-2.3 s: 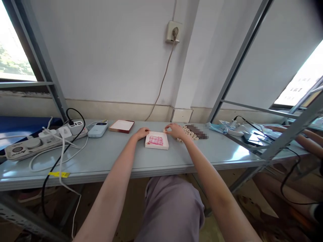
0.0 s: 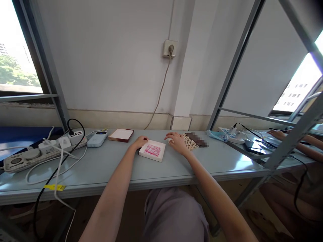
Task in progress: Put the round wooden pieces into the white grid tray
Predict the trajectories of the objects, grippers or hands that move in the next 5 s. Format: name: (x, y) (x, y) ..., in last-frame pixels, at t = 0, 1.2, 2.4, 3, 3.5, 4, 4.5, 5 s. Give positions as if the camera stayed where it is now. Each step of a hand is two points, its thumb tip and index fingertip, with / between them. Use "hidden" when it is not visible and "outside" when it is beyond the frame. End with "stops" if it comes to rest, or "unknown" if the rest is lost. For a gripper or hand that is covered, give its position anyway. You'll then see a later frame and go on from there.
thin sheet with pink grid: (153, 150) (170, 154) (153, 140) (151, 143) stops
left hand: (148, 141)/(150, 142) (142, 138)/(144, 139) (153, 131)/(152, 135) (152, 139)/(149, 139) (150, 139)/(149, 139) (149, 139)/(148, 139) (149, 136)/(149, 136) (148, 137)/(148, 135)
right hand: (171, 140)/(166, 139) (174, 158)/(170, 146) (158, 140)/(157, 141) (158, 141)/(152, 137) (158, 142)/(152, 136) (158, 144)/(151, 138) (158, 143)/(153, 137) (161, 141)/(154, 137)

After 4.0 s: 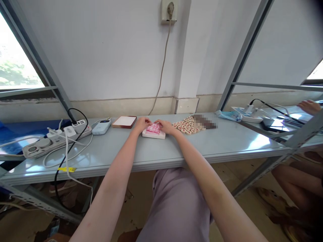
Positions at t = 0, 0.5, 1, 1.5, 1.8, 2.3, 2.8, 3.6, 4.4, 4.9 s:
left hand: (152, 124)/(151, 124) (152, 121)/(151, 121) (151, 122)/(150, 121) (151, 125)/(151, 123) (151, 125)/(151, 124) (150, 127)/(152, 125) (152, 127)/(152, 127) (153, 129)/(152, 126) (154, 130)/(153, 127) (155, 131)/(153, 128)
right hand: (162, 128)/(155, 124) (161, 128)/(156, 123) (164, 126)/(157, 122) (161, 125)/(157, 124) (157, 124)/(157, 125) (161, 129)/(157, 124) (160, 129)/(159, 130) (160, 129)/(157, 129) stops

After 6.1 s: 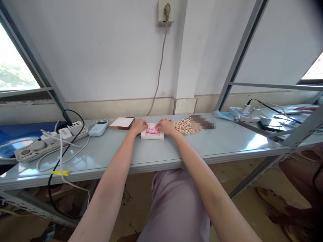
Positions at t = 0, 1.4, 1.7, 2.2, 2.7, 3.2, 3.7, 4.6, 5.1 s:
thin sheet with pink grid: (153, 130) (157, 136) stops
left hand: (147, 126)/(147, 127) (152, 126)/(153, 128) (154, 128)/(154, 129) (154, 129)/(152, 128) (154, 130)/(153, 129) (154, 129)/(153, 129) (154, 129)/(153, 129) (157, 131)/(155, 129) (156, 131)/(154, 129)
right hand: (159, 126)/(157, 128) (153, 130)/(153, 128) (163, 122)/(160, 122) (172, 125)/(170, 124) (170, 123)/(170, 122) (157, 130)/(156, 128) (158, 131)/(157, 130) (173, 125)/(171, 125) (163, 122)/(163, 120)

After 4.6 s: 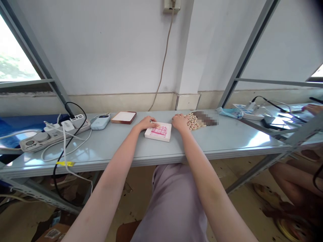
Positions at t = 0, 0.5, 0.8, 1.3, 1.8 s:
round wooden piece: hidden (166, 116) (161, 123) (161, 125) (161, 126)
right hand: (176, 120)/(173, 120) (165, 117)/(165, 116) (162, 125)/(161, 123) (164, 127)/(161, 125) (163, 127)/(162, 126)

